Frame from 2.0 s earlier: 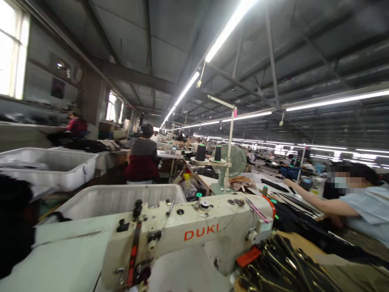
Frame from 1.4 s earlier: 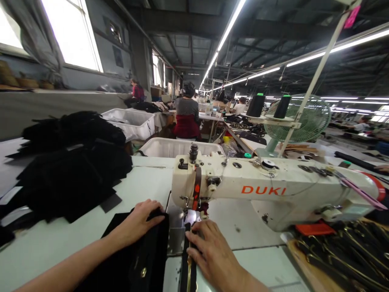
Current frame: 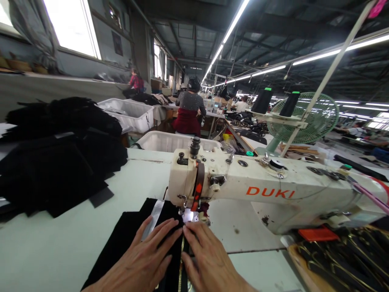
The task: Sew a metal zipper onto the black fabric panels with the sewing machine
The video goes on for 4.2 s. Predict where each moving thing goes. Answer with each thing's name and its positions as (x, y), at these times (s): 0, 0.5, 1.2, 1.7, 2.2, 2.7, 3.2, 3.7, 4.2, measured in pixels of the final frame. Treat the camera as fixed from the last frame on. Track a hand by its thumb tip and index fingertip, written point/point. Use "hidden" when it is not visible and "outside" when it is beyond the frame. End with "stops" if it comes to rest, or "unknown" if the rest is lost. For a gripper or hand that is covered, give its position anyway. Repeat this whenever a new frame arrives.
black fabric panel with leather trim and white label: (140, 254) (141, 252) (143, 243) (143, 242) (141, 254) (127, 286) (119, 279) (120, 285) outside
black zipper with gold metal teeth: (182, 268) (181, 265) (183, 255) (182, 254) (182, 269) outside (213, 276) (196, 286) outside
left hand: (165, 252)/(185, 232) (166, 254)/(183, 231) (168, 243)/(183, 223) (168, 243)/(187, 228) (169, 238)/(185, 223) outside outside/(156, 283) outside outside
right hand: (182, 256)/(183, 229) (183, 254)/(183, 230) (184, 241)/(183, 220) (184, 239)/(182, 219) (190, 238)/(181, 221) outside (222, 287)/(211, 277) outside outside

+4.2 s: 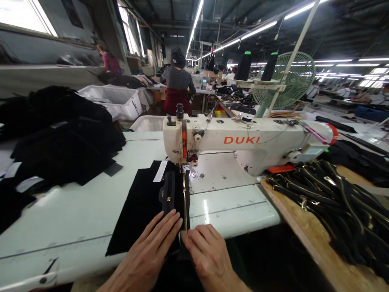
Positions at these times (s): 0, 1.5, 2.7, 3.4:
black fabric panel with leather trim and white label: (148, 207) (150, 191) (149, 194) (149, 186)
black zipper with gold metal teeth: (186, 209) (184, 192) (183, 197) (183, 190)
left hand: (157, 241)/(186, 223) (170, 219)/(186, 208) (174, 241)/(187, 208) (169, 226)/(184, 195)
right hand: (189, 243)/(181, 236) (191, 184)/(187, 175) (189, 166)/(190, 162) (194, 184)/(183, 176)

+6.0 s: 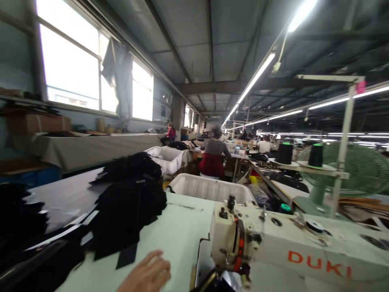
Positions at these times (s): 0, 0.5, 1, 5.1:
plain black fabric panel: (122, 219) (122, 215) hidden outside

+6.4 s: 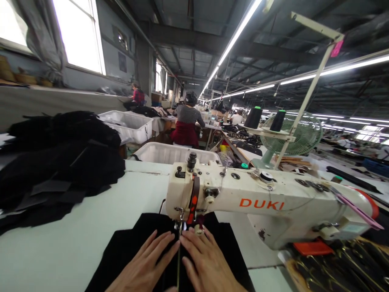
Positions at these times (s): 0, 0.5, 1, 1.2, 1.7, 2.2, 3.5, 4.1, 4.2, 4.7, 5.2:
black fabric panel with leather trim and white label: (216, 261) (206, 253) (208, 255) (210, 251) (209, 246) (210, 247) (202, 239) outside outside outside outside
black zipper with gold metal teeth: (179, 268) (177, 271) (177, 273) (177, 269) (177, 266) (177, 267) (178, 260) outside outside outside outside
plain black fabric panel: (137, 261) (134, 265) (134, 266) (136, 263) (136, 260) (136, 260) (138, 254) outside outside outside outside
left hand: (168, 277)/(182, 245) (163, 284)/(182, 244) (165, 287)/(181, 251) (161, 285)/(180, 251) (150, 272)/(178, 252) (154, 271)/(179, 252) (157, 274)/(182, 240) outside/(178, 291) outside outside outside
right hand: (181, 259)/(179, 241) (183, 255)/(180, 242) (182, 260)/(179, 242) (181, 258)/(179, 243) (180, 255)/(180, 243) (179, 257)/(179, 244) (185, 243)/(180, 234) outside/(182, 273) outside outside outside

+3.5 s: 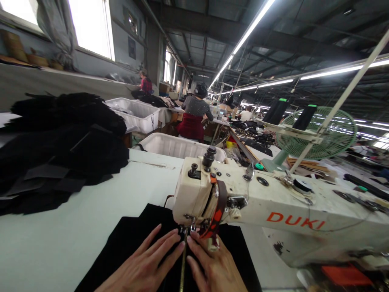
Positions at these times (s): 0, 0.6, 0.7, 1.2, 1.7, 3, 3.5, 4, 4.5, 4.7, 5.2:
black fabric panel with leather trim and white label: (222, 264) outside outside outside outside outside outside (230, 270) (225, 247) stops
black zipper with gold metal teeth: (183, 272) outside outside outside outside outside (184, 275) (186, 249) (187, 232) stops
plain black fabric panel: (137, 258) outside outside outside outside outside (125, 282) (137, 247) (147, 226) stops
left hand: (158, 282)/(189, 248) outside outside outside unknown
right hand: (193, 254)/(186, 239) outside/(188, 289) outside outside outside outside unknown

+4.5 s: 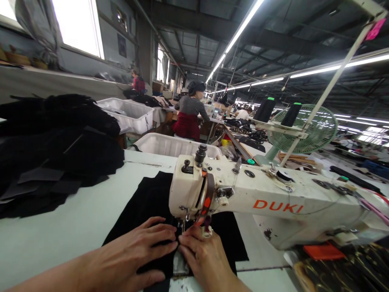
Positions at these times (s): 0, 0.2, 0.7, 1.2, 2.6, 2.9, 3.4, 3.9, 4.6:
black fabric panel with leather trim and white label: (219, 235) (218, 236) (219, 236) (218, 232) (217, 228) (216, 225) (215, 223) (216, 222) (120, 237)
black zipper with gold metal teeth: (184, 225) (183, 227) (184, 227) (183, 226) (183, 224) (183, 223) (181, 222) (183, 221) (73, 277)
plain black fabric panel: (146, 221) (143, 221) (144, 220) (144, 216) (142, 218) (144, 213) (146, 210) (148, 207) outside
left hand: (156, 270)/(181, 250) (172, 265)/(182, 243) (174, 247)/(183, 244) (163, 245)/(181, 247) (162, 246)/(182, 248) (165, 240)/(182, 239) (162, 240)/(185, 232) (170, 224)/(179, 224) outside
right hand: (182, 244)/(178, 243) (184, 243)/(178, 239) (185, 240)/(183, 237) (188, 242)/(186, 229) (186, 235)/(182, 238) (187, 231)/(180, 228) (190, 227)/(183, 224) (206, 222)/(200, 224) (199, 276)/(194, 275)

